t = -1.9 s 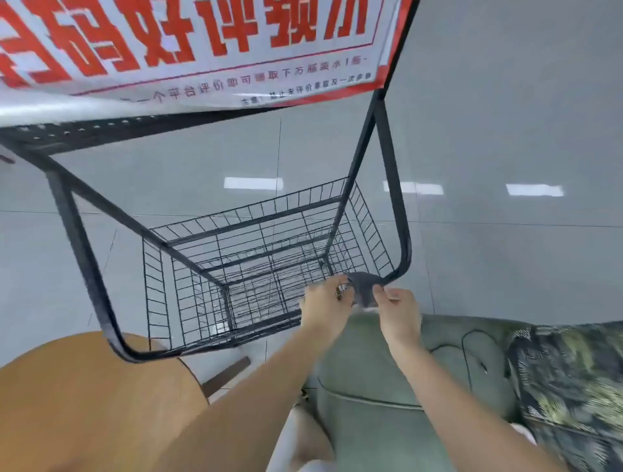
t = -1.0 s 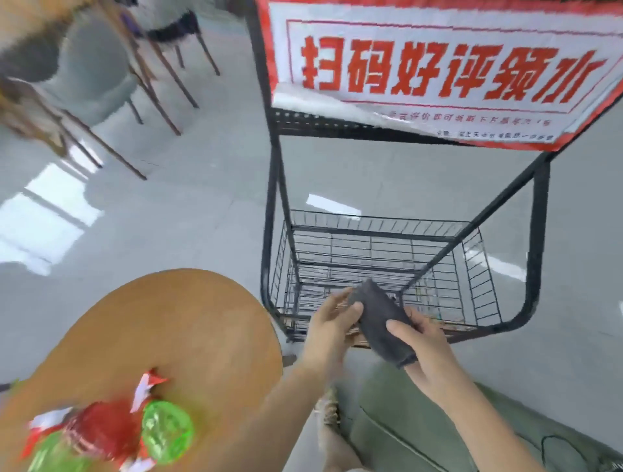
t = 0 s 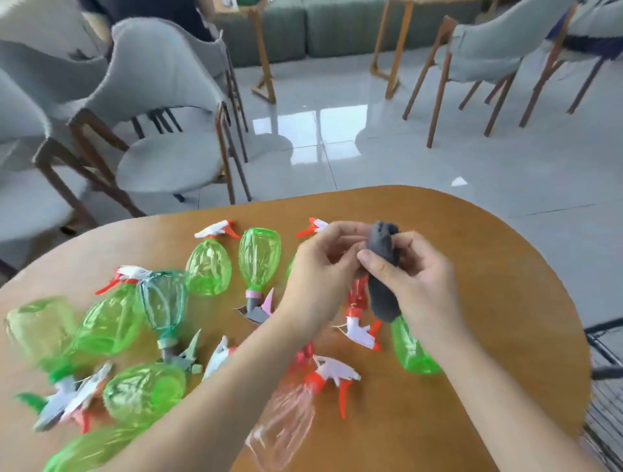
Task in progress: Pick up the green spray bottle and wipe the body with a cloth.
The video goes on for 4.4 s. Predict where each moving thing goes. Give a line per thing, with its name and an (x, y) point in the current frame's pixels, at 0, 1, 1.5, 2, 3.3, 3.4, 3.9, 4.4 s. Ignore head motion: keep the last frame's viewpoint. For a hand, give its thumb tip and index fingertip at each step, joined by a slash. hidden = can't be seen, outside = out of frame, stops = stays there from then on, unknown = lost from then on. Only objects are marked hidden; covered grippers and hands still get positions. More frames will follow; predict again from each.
dark gray cloth: (383, 271) outside (492, 446) (497, 428) (460, 455) (460, 457) (460, 453) outside
green spray bottle with white and orange trigger: (413, 346) (413, 346) (413, 346) (427, 338) (417, 421) (417, 423) (418, 413) (413, 390)
left hand: (362, 249)/(374, 240) outside (467, 406)/(420, 353) (464, 366)/(416, 336) outside/(410, 411) (416, 470)/(414, 418) (420, 458)/(415, 401) (402, 436)/(406, 388)
right hand: (362, 256)/(372, 251) outside (488, 423)/(485, 418) (489, 401)/(491, 404) (448, 459)/(433, 433) (449, 463)/(432, 434) (451, 456)/(440, 431) outside/(407, 461)

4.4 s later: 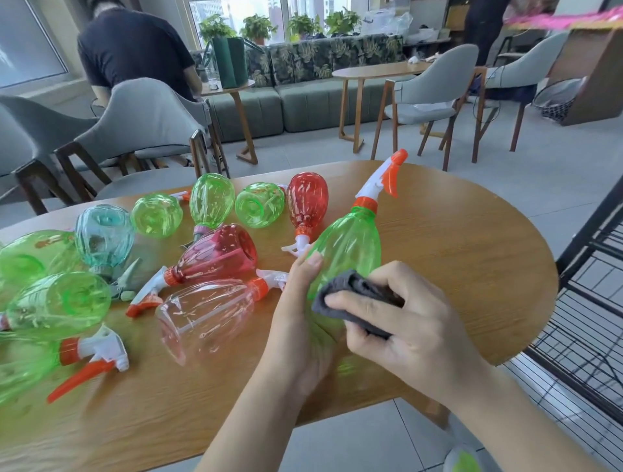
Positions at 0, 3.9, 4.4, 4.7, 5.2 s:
dark gray cloth: (356, 299) hidden hidden hidden (393, 265)
green spray bottle with white and orange trigger: (350, 248) hidden hidden hidden (351, 273)

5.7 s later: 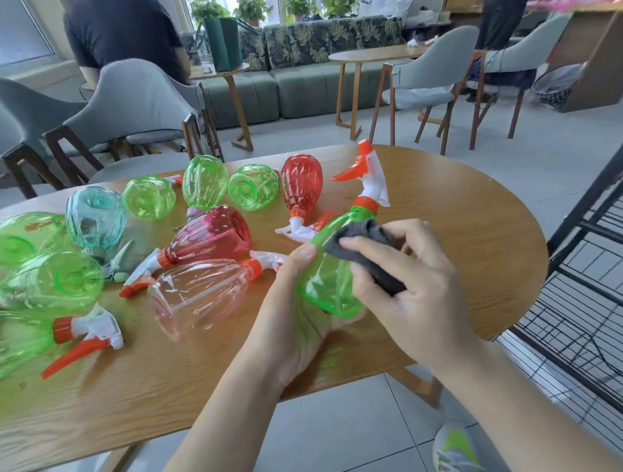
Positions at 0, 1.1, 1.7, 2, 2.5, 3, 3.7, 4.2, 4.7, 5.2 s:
dark gray cloth: (365, 251) (394, 234) (358, 264) (388, 241) (346, 282) (399, 231) (334, 304) (399, 236) (376, 261) (356, 273)
left hand: (321, 248)/(351, 244) (326, 252)/(342, 241) (311, 245)/(348, 240) (320, 250)/(349, 239) (314, 249)/(355, 252) (322, 258)/(352, 243) (313, 240)/(361, 257) (328, 255)/(355, 240) (323, 247)/(352, 238) (313, 246)/(349, 244)
right hand: (359, 255)/(347, 234) (383, 237)/(374, 217) (358, 262)/(342, 248) (378, 244)/(371, 223) (341, 284)/(327, 268) (392, 231)/(384, 211) (333, 298)/(313, 287) (392, 236)/(385, 214) (368, 262)/(358, 244) (356, 269)/(338, 256)

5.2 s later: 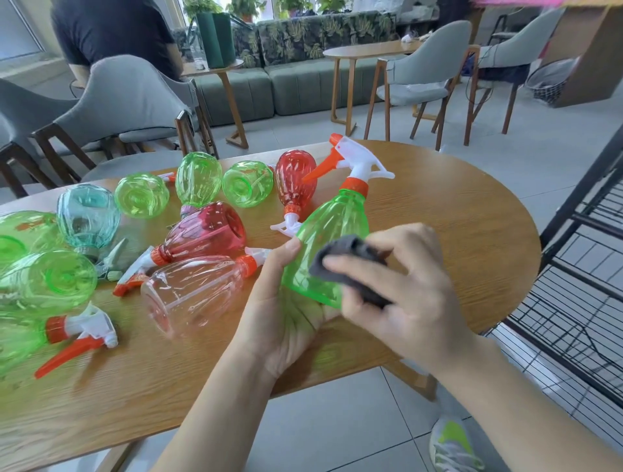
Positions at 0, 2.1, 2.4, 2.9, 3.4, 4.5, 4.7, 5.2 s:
dark gray cloth: (350, 267) (393, 223) (393, 235) (369, 252) (326, 302) (398, 230) (355, 266) (393, 232)
green spray bottle with white and orange trigger: (329, 239) (344, 259) (337, 253) (327, 248) (332, 240) (348, 260) (331, 247) (338, 261)
left hand: (308, 240)/(343, 238) (334, 263)/(347, 241) (321, 255)/(351, 235) (305, 251)/(343, 237) (309, 255)/(350, 269) (332, 249)/(355, 238) (313, 239)/(351, 237) (314, 246)/(352, 241)
right hand: (350, 263)/(333, 250) (390, 220)/(380, 200) (392, 224)/(385, 202) (365, 252)/(353, 235) (326, 298)/(306, 286) (391, 227)/(383, 208) (353, 264)/(341, 249) (383, 232)/(375, 208)

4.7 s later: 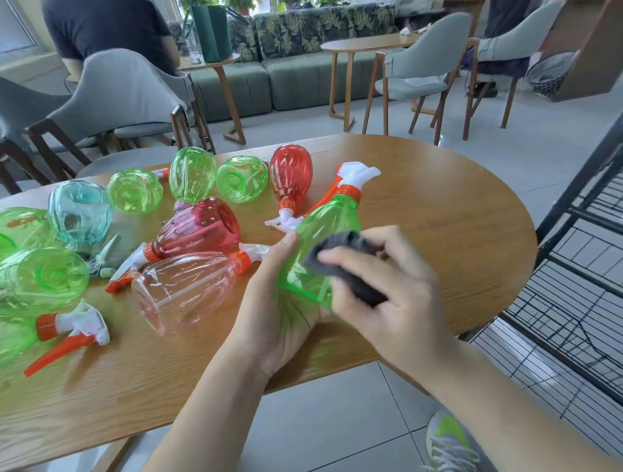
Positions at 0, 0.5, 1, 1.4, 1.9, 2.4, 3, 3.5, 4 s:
dark gray cloth: (346, 262) (384, 226) (388, 230) (339, 270) (366, 248) (316, 297) (371, 244) (326, 294) (390, 231)
green spray bottle with white and orange trigger: (322, 242) (329, 257) (340, 258) (329, 240) (325, 249) (331, 236) (330, 248) (325, 238) (335, 255)
left hand: (304, 234)/(342, 232) (304, 242)/(344, 236) (333, 250)/(349, 237) (312, 238)/(349, 239) (316, 245)/(340, 231) (304, 235)/(355, 243) (316, 239)/(343, 229) (300, 233)/(347, 242) (312, 245)/(344, 236)
right hand: (344, 260)/(331, 244) (374, 226)/(366, 203) (380, 228)/(372, 207) (341, 263)/(328, 247) (356, 246)/(349, 226) (313, 290)/(295, 281) (363, 243)/(356, 222) (321, 289)/(308, 275) (383, 229)/(378, 208)

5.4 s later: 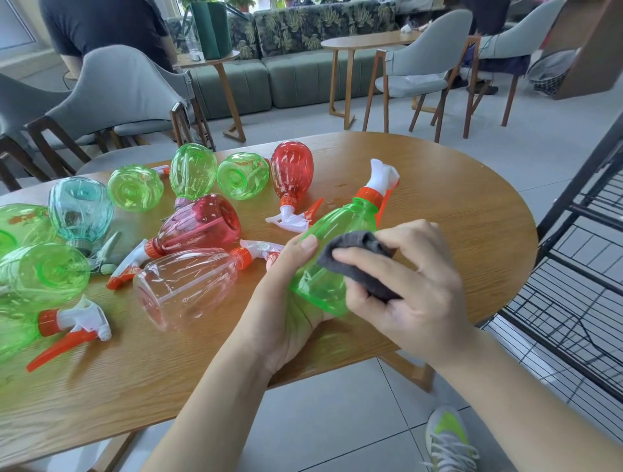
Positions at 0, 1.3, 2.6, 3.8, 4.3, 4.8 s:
dark gray cloth: (358, 260) (360, 254) (340, 275) (325, 293) (384, 228) (349, 264)
green spray bottle with white and orange trigger: (337, 246) (328, 244) (326, 234) (326, 235) (332, 249) (324, 237)
left hand: (289, 246)/(317, 234) (311, 235)/(345, 232) (304, 230)/(349, 237) (300, 232)/(355, 253) (316, 240)/(345, 231) (308, 230)/(347, 234)
right hand: (355, 245)/(341, 240) (350, 256)/(341, 238) (331, 273)/(318, 258) (318, 289)/(304, 278) (378, 220)/(373, 200) (338, 266)/(329, 249)

